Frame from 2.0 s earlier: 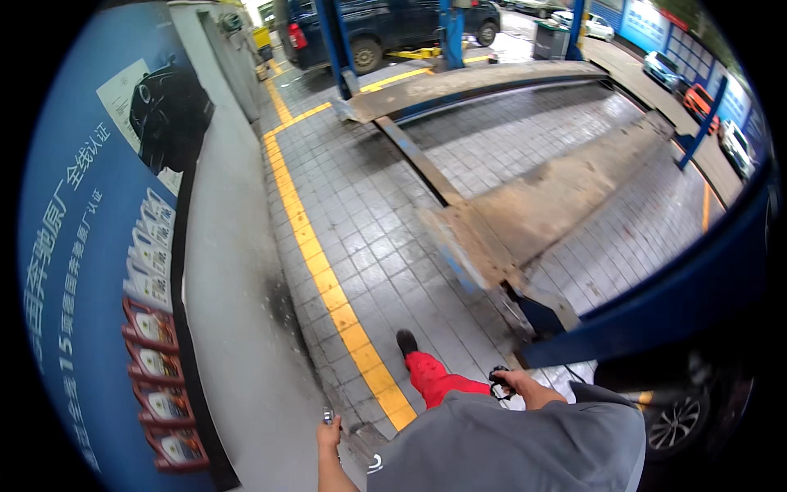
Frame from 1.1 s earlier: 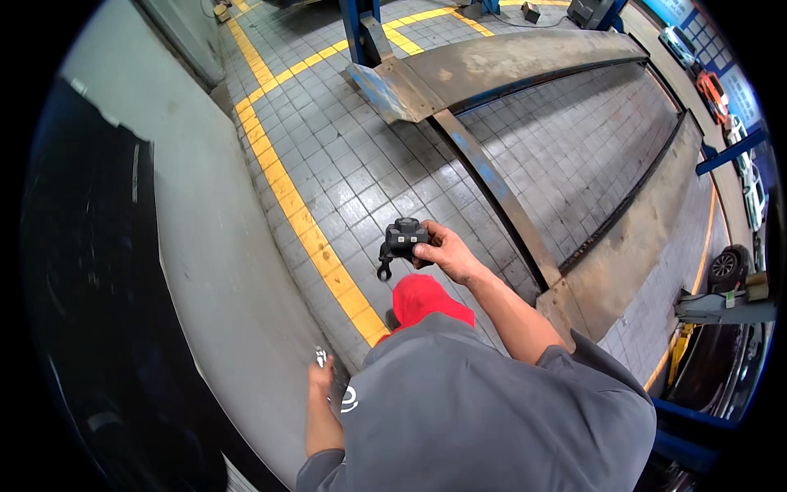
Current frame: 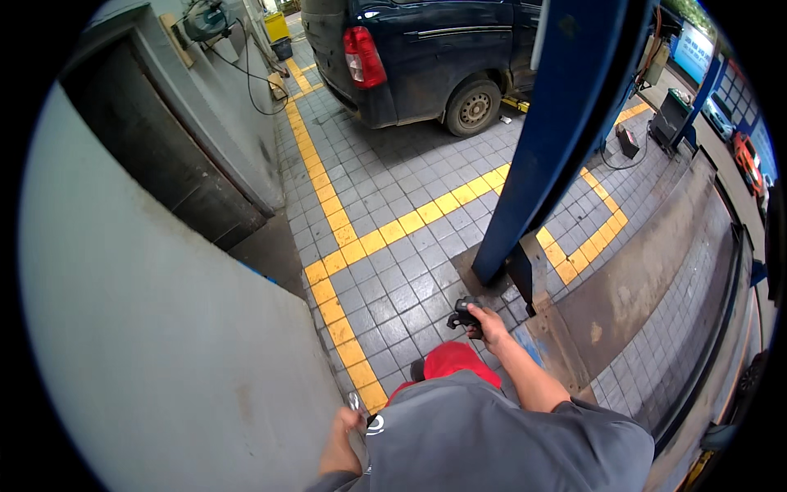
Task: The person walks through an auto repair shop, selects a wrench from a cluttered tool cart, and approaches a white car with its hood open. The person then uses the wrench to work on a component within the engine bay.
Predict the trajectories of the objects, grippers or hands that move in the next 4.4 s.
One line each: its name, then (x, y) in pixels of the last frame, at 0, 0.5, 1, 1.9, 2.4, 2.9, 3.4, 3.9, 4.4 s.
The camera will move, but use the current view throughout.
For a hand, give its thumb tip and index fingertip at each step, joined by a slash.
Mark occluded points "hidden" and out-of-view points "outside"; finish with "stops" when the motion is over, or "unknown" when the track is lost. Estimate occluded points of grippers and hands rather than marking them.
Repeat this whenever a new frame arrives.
small black camera with mount: (466, 315) (441, 186) (489, 162) (603, 159) (626, 189) (666, 182) (688, 157) (690, 166) (676, 115)
bunch of silver wrenches: (355, 405) (335, 265) (369, 191) (518, 121) (594, 125) (636, 125) (646, 127) (657, 114) (647, 108)
left hand: (362, 405)/(362, 416) (342, 268)/(339, 274) (376, 193)/(371, 197) (522, 123)/(514, 124) (595, 126)/(590, 125) (637, 128)/(632, 126) (648, 131)/(646, 130) (660, 117)/(657, 117) (650, 110)/(648, 111)
right hand: (474, 305)/(472, 314) (445, 176)/(441, 186) (492, 155)/(490, 166) (610, 159)/(605, 161) (631, 189)/(626, 192) (669, 179)/(666, 185) (691, 155)/(689, 162) (692, 164)/(690, 167) (676, 112)/(676, 118)

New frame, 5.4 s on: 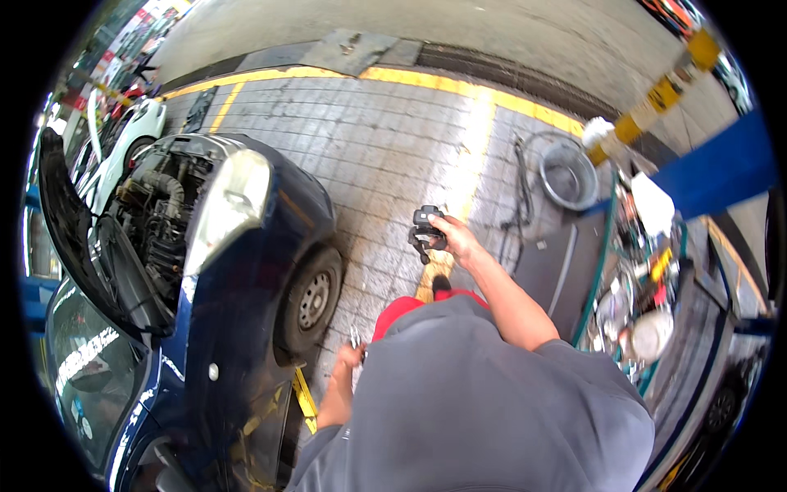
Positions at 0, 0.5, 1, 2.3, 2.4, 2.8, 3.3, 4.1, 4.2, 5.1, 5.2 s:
small black camera with mount: (428, 230) (433, 131) (429, 91) (294, 26) (278, 25) (240, 23) (253, 19) (208, 32) (212, 29) (167, 61) (165, 63)
bunch of silver wrenches: (355, 338) (352, 246) (293, 101) (227, 66) (225, 64) (211, 60) (200, 56) (194, 62) (193, 63) (173, 76) (171, 79)
left hand: (369, 341)/(362, 348) (356, 238)/(354, 249) (299, 101)/(297, 111) (231, 63)/(230, 67) (229, 60)/(228, 65) (228, 65)/(227, 69) (203, 53)/(203, 56) (198, 63)/(200, 63) (194, 62)/(194, 63) (174, 74)/(175, 75) (170, 78)/(172, 79)
right hand: (435, 215)/(430, 221) (435, 120)/(439, 129) (424, 87)/(428, 92) (290, 25)/(294, 28) (275, 24)/(280, 26) (237, 22)/(243, 24) (251, 19)/(253, 20) (205, 32)/(209, 33) (210, 31)/(213, 31) (165, 60)/(169, 60) (164, 62)/(168, 62)

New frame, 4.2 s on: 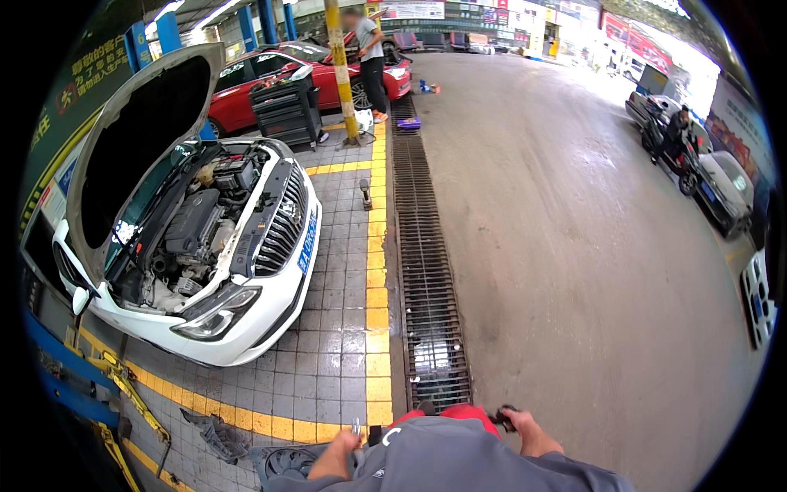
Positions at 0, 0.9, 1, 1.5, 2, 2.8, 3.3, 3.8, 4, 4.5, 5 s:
small black camera with mount: (505, 418) (384, 178) (378, 173) (390, 183) (341, 141) (299, 92) (292, 92) (303, 90) (297, 93) (285, 96) (286, 88)
bunch of silver wrenches: (357, 428) (322, 302) (318, 285) (284, 162) (283, 139) (268, 104) (263, 98) (265, 102) (266, 103) (265, 100) (269, 97)
left hand: (360, 435)/(354, 442) (328, 296)/(325, 308) (322, 274)/(320, 285) (291, 161)/(289, 166) (287, 138)/(287, 142) (266, 101)/(270, 103) (262, 95)/(263, 97) (261, 98)/(263, 98) (262, 100)/(263, 99) (260, 98)/(263, 99) (278, 89)/(281, 91)
right hand: (499, 411)/(502, 417) (382, 173)/(390, 182) (378, 170)/(385, 178) (385, 179)/(391, 186) (338, 138)/(344, 144) (300, 88)/(301, 94) (293, 89)/(294, 94) (304, 87)/(305, 91) (299, 89)/(299, 93) (286, 92)/(288, 96) (284, 85)/(288, 89)

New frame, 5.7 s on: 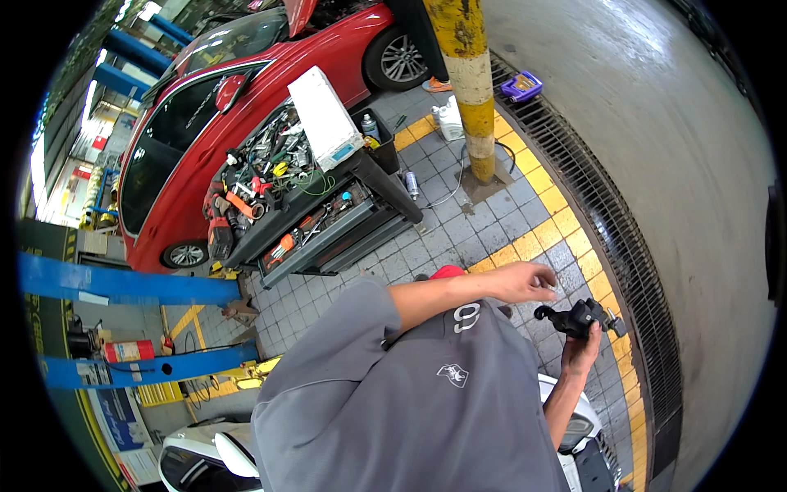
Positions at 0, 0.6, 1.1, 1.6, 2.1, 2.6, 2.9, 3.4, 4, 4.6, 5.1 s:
small black camera with mount: (580, 320) (548, 241) (519, 227) (503, 229) (484, 232) (490, 235) (488, 231) (485, 263) (474, 282) (428, 267) (416, 273)
bunch of silver wrenches: (315, 226) (315, 226) (315, 226) (315, 226) (315, 226) (315, 226) (315, 226) (337, 262) (342, 314) (334, 289) (326, 266)
tool drawer with sockets and hex keys: (315, 229) (315, 229) (315, 229) (318, 234) (320, 232) (325, 233) (320, 239) (322, 253) (315, 258) (311, 246) (328, 242)
left hand: (548, 296)/(549, 283) (402, 225)/(404, 228) (393, 216)/(396, 220) (328, 236)/(332, 248) (323, 227)/(311, 231) (310, 231)/(313, 230) (328, 250)/(336, 253) (335, 264)/(329, 262) (343, 300)/(339, 298) (333, 273)/(337, 267) (313, 257)/(322, 253)
right hand: (598, 323)/(591, 303) (572, 229)/(558, 222) (537, 210)/(526, 206) (522, 210)/(510, 208) (500, 212)/(489, 214) (504, 214)/(495, 216) (504, 213)/(492, 213) (501, 244)/(490, 244) (488, 265)/(477, 266) (437, 245)/(431, 248) (423, 254)/(421, 256)

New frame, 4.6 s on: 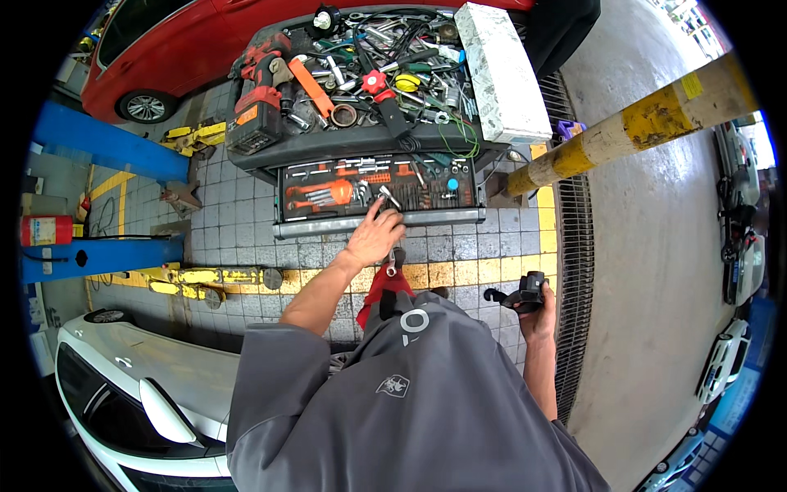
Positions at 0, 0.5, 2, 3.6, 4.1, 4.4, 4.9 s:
bunch of silver wrenches: (391, 261) (353, 210) (321, 251) (329, 249) stops
tool drawer with wrench set: hidden (372, 194) (381, 226) stops
left hand: (395, 240)/(401, 235) (340, 191)/(353, 192) (324, 264)/(323, 257) (328, 266)/(325, 255) (326, 273)/(322, 251) (332, 264)/(321, 258) (331, 264)/(322, 263)

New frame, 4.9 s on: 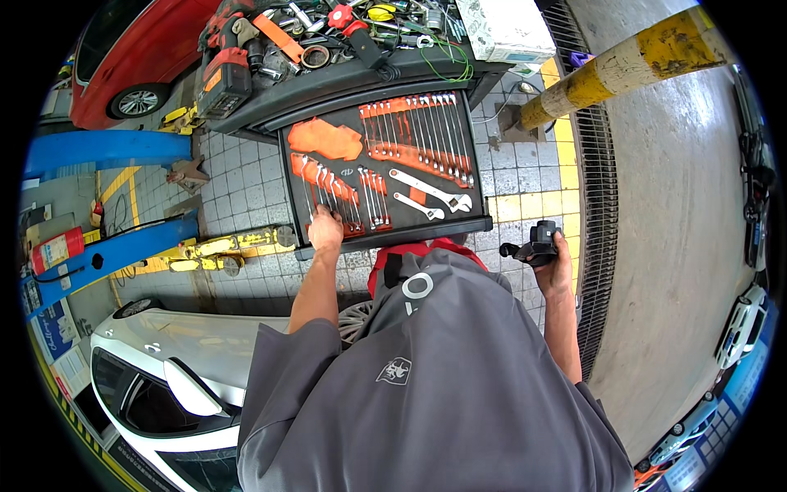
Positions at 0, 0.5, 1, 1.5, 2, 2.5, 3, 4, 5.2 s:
small black camera with mount: (539, 244) (537, 246) (531, 243) (534, 266) (535, 284) (536, 275) (537, 282) (538, 277) (533, 273)
bunch of silver wrenches: (330, 199) (328, 201) (329, 200) (380, 150) (379, 143) (377, 139) stops
left hand: (334, 212)/(325, 212) (333, 220)/(327, 201) (333, 221)/(326, 198) (390, 157)/(383, 153) (393, 151)/(383, 150) (388, 145)/(375, 144) (387, 141)/(376, 142) (386, 148)/(381, 150) (388, 147)/(383, 147)
right hand: (560, 233)/(544, 229) (556, 234)/(541, 231) (551, 233)/(536, 231) (555, 257)/(539, 254) (556, 279)/(542, 275) (557, 270)/(543, 265) (558, 277)/(543, 276) (559, 271)/(544, 268) (554, 266)/(538, 262)

